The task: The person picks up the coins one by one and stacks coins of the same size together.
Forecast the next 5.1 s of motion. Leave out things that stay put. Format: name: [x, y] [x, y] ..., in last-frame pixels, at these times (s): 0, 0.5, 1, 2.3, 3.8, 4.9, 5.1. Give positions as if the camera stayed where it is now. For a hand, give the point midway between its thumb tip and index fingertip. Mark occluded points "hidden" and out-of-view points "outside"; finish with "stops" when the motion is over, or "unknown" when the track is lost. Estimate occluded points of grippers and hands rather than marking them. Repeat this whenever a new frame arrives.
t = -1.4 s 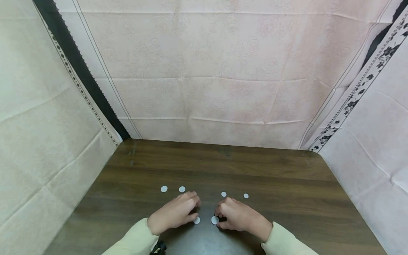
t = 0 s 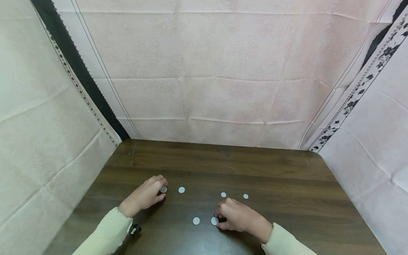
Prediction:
large silver coin: [163, 190] [164, 190] [165, 189] [166, 197] [179, 217] stops
left hand: [164, 192] [163, 191] [163, 192] [164, 199] [177, 219] stops

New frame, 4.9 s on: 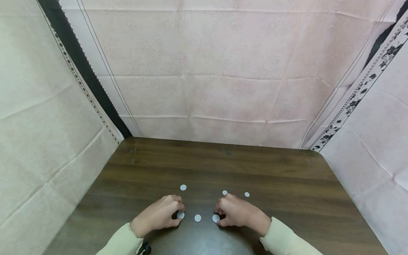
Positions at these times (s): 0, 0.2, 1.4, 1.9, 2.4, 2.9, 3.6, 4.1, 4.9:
left hand: [180, 217] [180, 216] [180, 218] [182, 216] [176, 215] [173, 193] [182, 188] stops
right hand: [216, 219] [215, 220] [188, 220] [185, 219] [183, 219] stops

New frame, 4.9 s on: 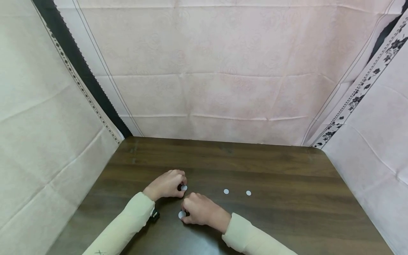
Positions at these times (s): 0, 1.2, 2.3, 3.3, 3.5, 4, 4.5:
large silver coin: [184, 188] [177, 200] [178, 213] [180, 215] stops
left hand: [183, 190] [174, 201] [174, 214] [177, 217] stops

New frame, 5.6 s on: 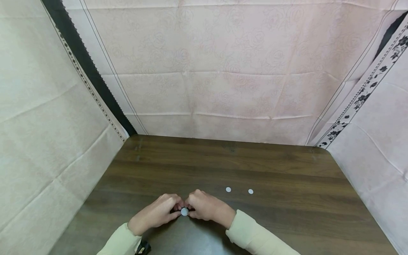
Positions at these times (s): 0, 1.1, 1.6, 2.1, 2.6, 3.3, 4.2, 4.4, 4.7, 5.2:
right hand: [187, 214] [187, 214] [187, 213] [186, 213] [193, 206] [221, 190] [230, 190] [230, 190] [231, 191] [233, 196]

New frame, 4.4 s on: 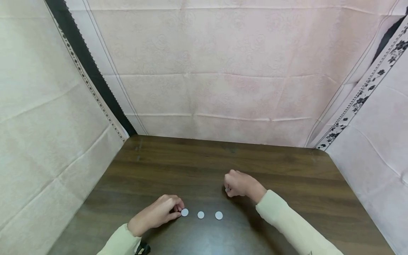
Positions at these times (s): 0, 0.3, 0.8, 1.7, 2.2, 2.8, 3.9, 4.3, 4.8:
small silver coin: [228, 190] [228, 190] [232, 195] [235, 210] [235, 215] stops
left hand: [180, 213] [180, 213] [180, 213] [179, 213] [178, 215] [201, 209] [230, 217] [233, 217] [233, 218]
right hand: [230, 190] [231, 192] [233, 197] [236, 212] [236, 216] [235, 217] [236, 219] [238, 219] [239, 216]

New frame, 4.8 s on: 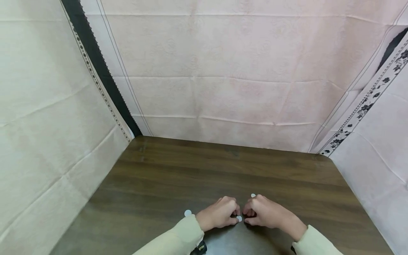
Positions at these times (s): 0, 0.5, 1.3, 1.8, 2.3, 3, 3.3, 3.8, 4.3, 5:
small silver coin: [253, 196] [253, 196] [253, 196] [253, 196] [253, 197] [252, 202] [251, 205] [247, 212] [243, 217] [241, 218]
right hand: [243, 218] [256, 202] [253, 198] [254, 198] [256, 197] [252, 203] [251, 206] [247, 214] [243, 219] [240, 221]

